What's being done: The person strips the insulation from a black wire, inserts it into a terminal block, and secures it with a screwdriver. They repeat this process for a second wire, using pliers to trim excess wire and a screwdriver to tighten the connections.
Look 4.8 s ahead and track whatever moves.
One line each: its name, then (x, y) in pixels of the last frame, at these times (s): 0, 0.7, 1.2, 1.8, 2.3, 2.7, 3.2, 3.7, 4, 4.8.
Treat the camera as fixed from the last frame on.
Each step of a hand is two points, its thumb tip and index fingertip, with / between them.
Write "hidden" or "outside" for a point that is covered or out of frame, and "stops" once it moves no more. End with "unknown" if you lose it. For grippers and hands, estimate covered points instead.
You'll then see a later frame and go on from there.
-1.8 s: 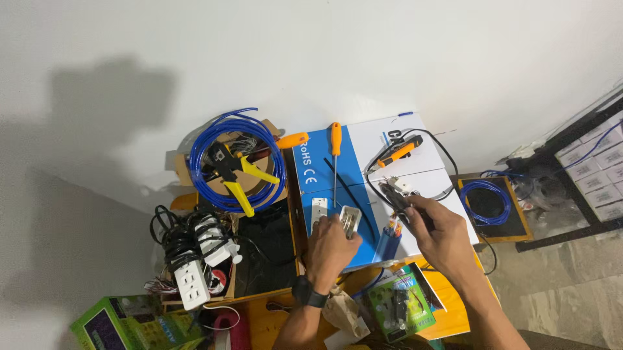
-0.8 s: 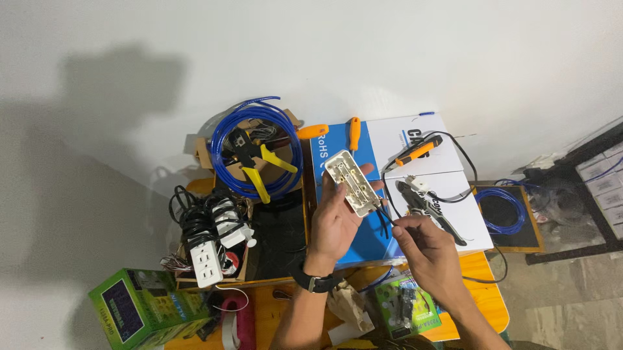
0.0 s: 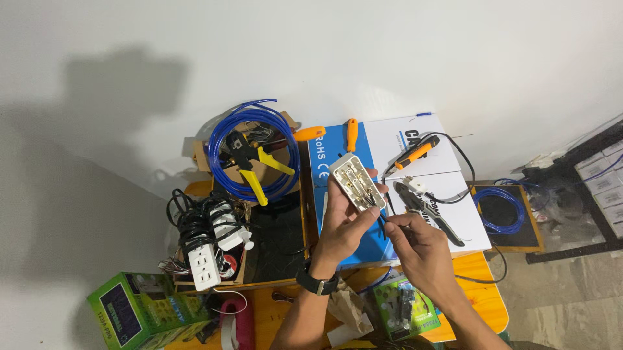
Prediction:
white socket terminal block: (356, 185) (334, 189) (332, 187) (333, 185) (319, 196) (349, 193) (357, 188) (355, 190) (354, 193) (351, 193)
long orange-handled screwdriver: (351, 144) (351, 144) (351, 144) (356, 134) (388, 131) (400, 133) (409, 137) (424, 131) (416, 132) (402, 143)
black power cord with white plug: (384, 224) (382, 258) (378, 252) (374, 244) (374, 264) (380, 270) (385, 265) (383, 262) (389, 267) (386, 272)
left hand: (375, 209)/(355, 166) (347, 201)/(333, 174) (345, 197)/(330, 173) (345, 193)/(333, 169) (329, 204)/(319, 184) (358, 201)/(353, 178) (366, 195)/(359, 177) (365, 196)/(356, 177) (364, 203)/(356, 182) (361, 203)/(352, 180)
right hand: (388, 228)/(388, 226) (377, 216)/(374, 217) (355, 146)/(365, 145) (355, 134)/(361, 139) (385, 131)/(386, 129) (398, 133)/(396, 132) (403, 140)/(400, 134) (418, 135)/(416, 125) (411, 140)/(424, 109) (399, 151)/(411, 116)

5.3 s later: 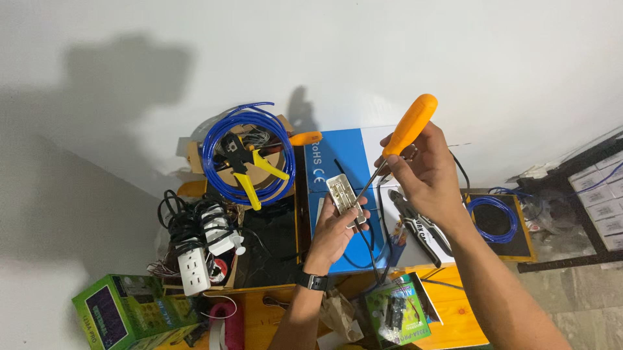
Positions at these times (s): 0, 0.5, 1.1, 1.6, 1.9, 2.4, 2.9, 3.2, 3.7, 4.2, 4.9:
long orange-handled screwdriver: (392, 151) (390, 151) (389, 153) (380, 160) (387, 158) (385, 157) (373, 161) (375, 156) (367, 158) (365, 161) (359, 177)
black power cord with white plug: (377, 278) (376, 278) (377, 279) (376, 278) (376, 277) (376, 276) (375, 276) (377, 276) (379, 275) (384, 276) (390, 275)
right hand: (391, 159)/(403, 124) (389, 160)/(403, 123) (387, 164)/(401, 125) (384, 170)/(382, 123) (388, 168)/(393, 125) (386, 166)/(391, 124) (367, 177)/(372, 144) (366, 175)/(361, 149) (359, 179)/(351, 176) (357, 181)/(348, 178) (347, 200)/(349, 187)

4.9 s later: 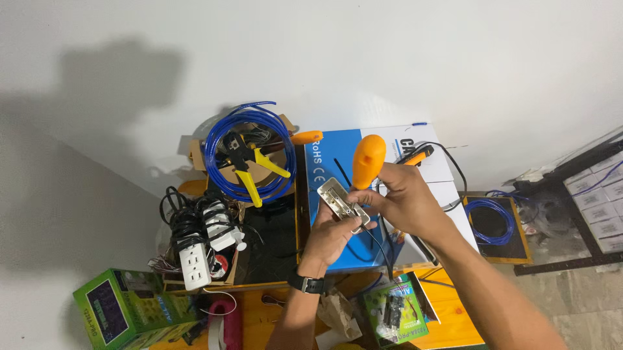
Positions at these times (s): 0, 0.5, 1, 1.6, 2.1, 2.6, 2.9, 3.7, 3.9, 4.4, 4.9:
white socket terminal block: (341, 202) (338, 201) (336, 202) (341, 202) (336, 202) (338, 205) (337, 208) (340, 214) stops
long orange-handled screwdriver: (363, 177) (361, 177) (359, 171) (363, 181) (378, 175) (376, 162) (374, 161) (378, 183) (370, 187) (375, 188) (373, 191)
black power cord with white plug: (390, 275) (387, 276) (381, 276) (381, 275) (380, 274) (378, 276) (376, 277) (371, 282) stops
left hand: (358, 219)/(349, 187) (359, 215)/(352, 186) (356, 214)/(351, 188) (359, 219)/(347, 185) (353, 213)/(339, 184) (355, 213)/(343, 191) (354, 217)/(338, 193) (355, 224)/(342, 199) (355, 225)/(343, 202) stops
right hand: (350, 199)/(353, 186) (347, 200)/(347, 194) (351, 193)/(347, 186) (349, 207)/(351, 193) (355, 197)/(352, 192) (346, 197)/(356, 141) (357, 183)/(378, 113) (382, 176)/(393, 151) (396, 171)/(386, 160) (389, 176)/(396, 163) (395, 181)/(391, 170)

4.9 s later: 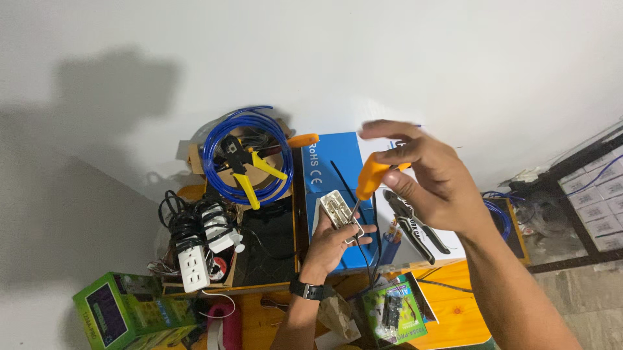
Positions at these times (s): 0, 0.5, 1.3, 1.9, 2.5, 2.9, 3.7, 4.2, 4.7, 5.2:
white socket terminal block: (341, 215) (342, 216) (334, 212) (338, 213) (342, 215) (346, 217) (339, 216) (335, 213) (332, 206) (325, 199)
long orange-handled screwdriver: (367, 189) (376, 188) (408, 182) (420, 198) (408, 197) (411, 206) (400, 201) (405, 199) (397, 186) (397, 199)
black power cord with white plug: (372, 282) (373, 284) (370, 278) (372, 279) (374, 281) (375, 280) (372, 279) (369, 276) (368, 273) (361, 268)
left hand: (355, 228)/(344, 200) (356, 229)/(347, 202) (354, 225)/(334, 195) (356, 227)/(337, 195) (360, 229)/(341, 196) (364, 230)/(347, 198) (356, 229)/(339, 199) (353, 225)/(338, 196) (350, 219)/(339, 193) (301, 195)/(325, 181)
right hand: (387, 179)/(383, 167) (408, 180)/(403, 168) (466, 168)/(478, 148) (472, 198)/(495, 167) (440, 215)/(453, 174) (427, 224)/(455, 179) (430, 214)/(454, 190) (438, 211)/(458, 179) (411, 201)/(445, 163) (389, 203)/(372, 201)

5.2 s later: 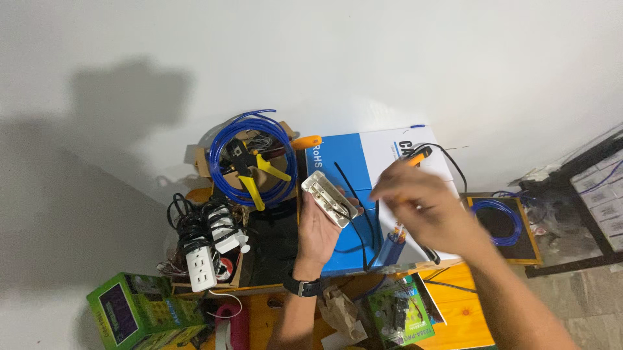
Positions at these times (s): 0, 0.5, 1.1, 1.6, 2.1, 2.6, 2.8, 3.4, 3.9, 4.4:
white socket terminal block: (329, 199) (328, 196) (331, 192) (334, 194) (333, 195) (313, 192) (308, 191) (311, 192) (313, 192) (302, 193)
long orange-handled screwdriver: (400, 199) (366, 217) (364, 222) (377, 210) (392, 196) (411, 180) (409, 178) (399, 184) (402, 184) (389, 197)
black power cord with white plug: (366, 268) (364, 260) (368, 262) (364, 262) (358, 267) (349, 267) (347, 264) (349, 265) (349, 265) (344, 264)
left hand: (305, 196)/(329, 182) (316, 201)/(322, 180) (319, 200)/(320, 179) (327, 203)/(323, 178) (343, 218)/(328, 178) (323, 209)/(299, 180) (319, 208)/(294, 181) (323, 208)/(300, 180) (324, 209)/(301, 181) (315, 208)/(293, 182)
right hand: (392, 203)/(374, 201) (347, 218)/(348, 206) (349, 221)/(347, 211) (355, 235)/(343, 214) (373, 239)/(341, 211) (438, 175)/(460, 154) (443, 176)/(469, 156) (426, 182)/(451, 164) (429, 184)/(455, 166) (418, 215)/(427, 183)

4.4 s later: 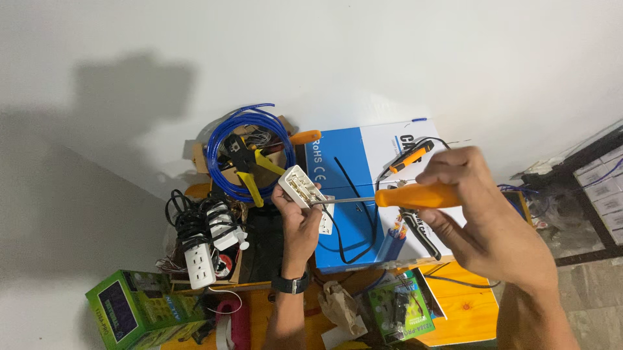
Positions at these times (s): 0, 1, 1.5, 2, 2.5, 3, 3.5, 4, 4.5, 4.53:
right hand: (420, 216)/(429, 183) (413, 223)/(408, 191) (420, 201)/(416, 183) (418, 212)/(417, 187) (415, 210)/(416, 188) (411, 205)/(423, 185) (406, 216)/(429, 206) (405, 212)/(412, 196) (399, 208)/(422, 203) (399, 206)/(419, 202)

